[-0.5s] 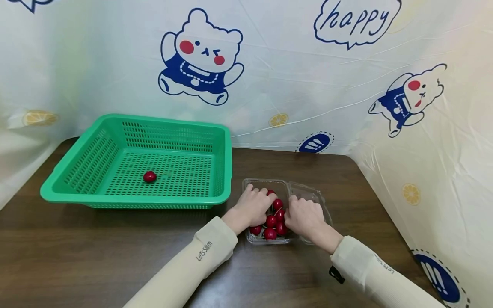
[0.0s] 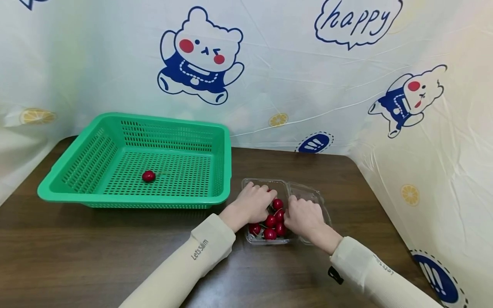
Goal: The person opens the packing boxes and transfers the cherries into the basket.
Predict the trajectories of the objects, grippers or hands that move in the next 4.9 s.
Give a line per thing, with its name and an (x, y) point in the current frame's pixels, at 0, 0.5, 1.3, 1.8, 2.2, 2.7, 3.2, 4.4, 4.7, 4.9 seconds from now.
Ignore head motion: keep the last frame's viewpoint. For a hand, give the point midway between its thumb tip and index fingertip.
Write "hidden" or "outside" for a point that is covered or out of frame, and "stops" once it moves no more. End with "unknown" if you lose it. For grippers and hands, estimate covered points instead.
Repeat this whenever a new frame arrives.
red cherry: hidden hidden (266, 183) (255, 174) (247, 163) (210, 154) (186, 152) (162, 168) stops
left hand: (262, 205) (263, 197) (260, 184) (250, 176) (242, 166) (206, 156) (183, 154) (156, 172) stops

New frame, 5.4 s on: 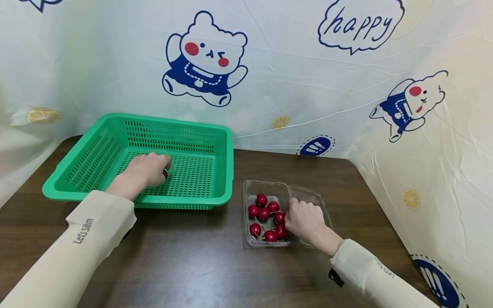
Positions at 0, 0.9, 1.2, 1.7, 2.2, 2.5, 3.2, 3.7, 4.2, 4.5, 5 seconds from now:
left hand: (156, 172) (161, 169) (165, 164) (176, 155) (192, 146) (208, 149) (241, 166) (256, 184) (262, 196) stops

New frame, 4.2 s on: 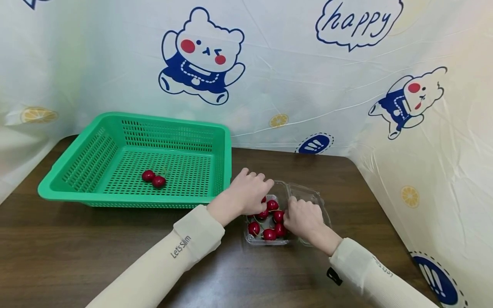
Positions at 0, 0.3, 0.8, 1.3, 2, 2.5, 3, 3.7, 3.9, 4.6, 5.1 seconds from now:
red cherry: (263, 199) hidden hidden hidden hidden hidden hidden hidden hidden hidden (256, 165)
left hand: (261, 195) (262, 198) (260, 198) (259, 203) (259, 205) (259, 205) (261, 201) (263, 194) (264, 189) (258, 176) (250, 165)

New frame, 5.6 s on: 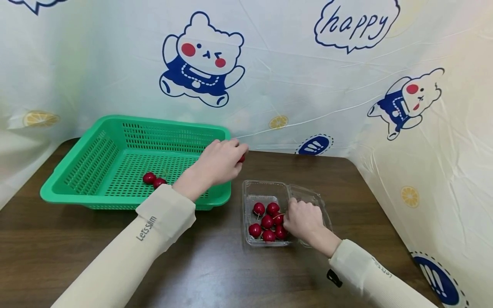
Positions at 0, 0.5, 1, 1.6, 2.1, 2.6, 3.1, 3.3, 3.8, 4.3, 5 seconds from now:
red cherry: (242, 158) (221, 154) (193, 157) (179, 168) (171, 176) (172, 177) (176, 186) (169, 190) stops
left hand: (236, 160) (216, 155) (188, 156) (172, 170) (164, 178) (166, 180) (170, 182) (169, 180) (170, 175) (176, 156) (213, 153)

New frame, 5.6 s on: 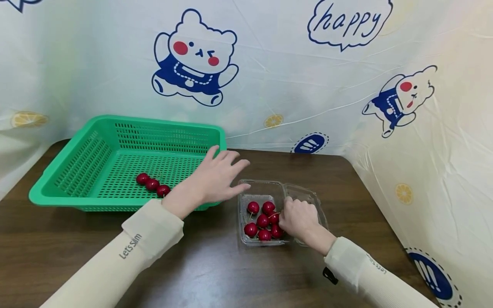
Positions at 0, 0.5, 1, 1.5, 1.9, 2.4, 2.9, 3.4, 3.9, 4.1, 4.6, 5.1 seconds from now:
left hand: (241, 175) (256, 190) (257, 199) (257, 206) (253, 210) (252, 211) (253, 211) (257, 208) (258, 198) (257, 193) (256, 186) (256, 183)

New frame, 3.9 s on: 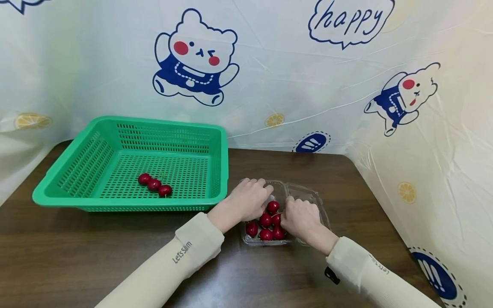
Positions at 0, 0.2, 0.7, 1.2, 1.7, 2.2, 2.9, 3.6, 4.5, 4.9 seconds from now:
red cherry: hidden hidden hidden hidden hidden (243, 163) (211, 153) (182, 156) (172, 168) (170, 173)
left hand: (259, 198) (259, 193) (258, 186) (257, 183) (249, 174) (237, 166) (205, 155) (179, 158) (167, 172) (165, 178)

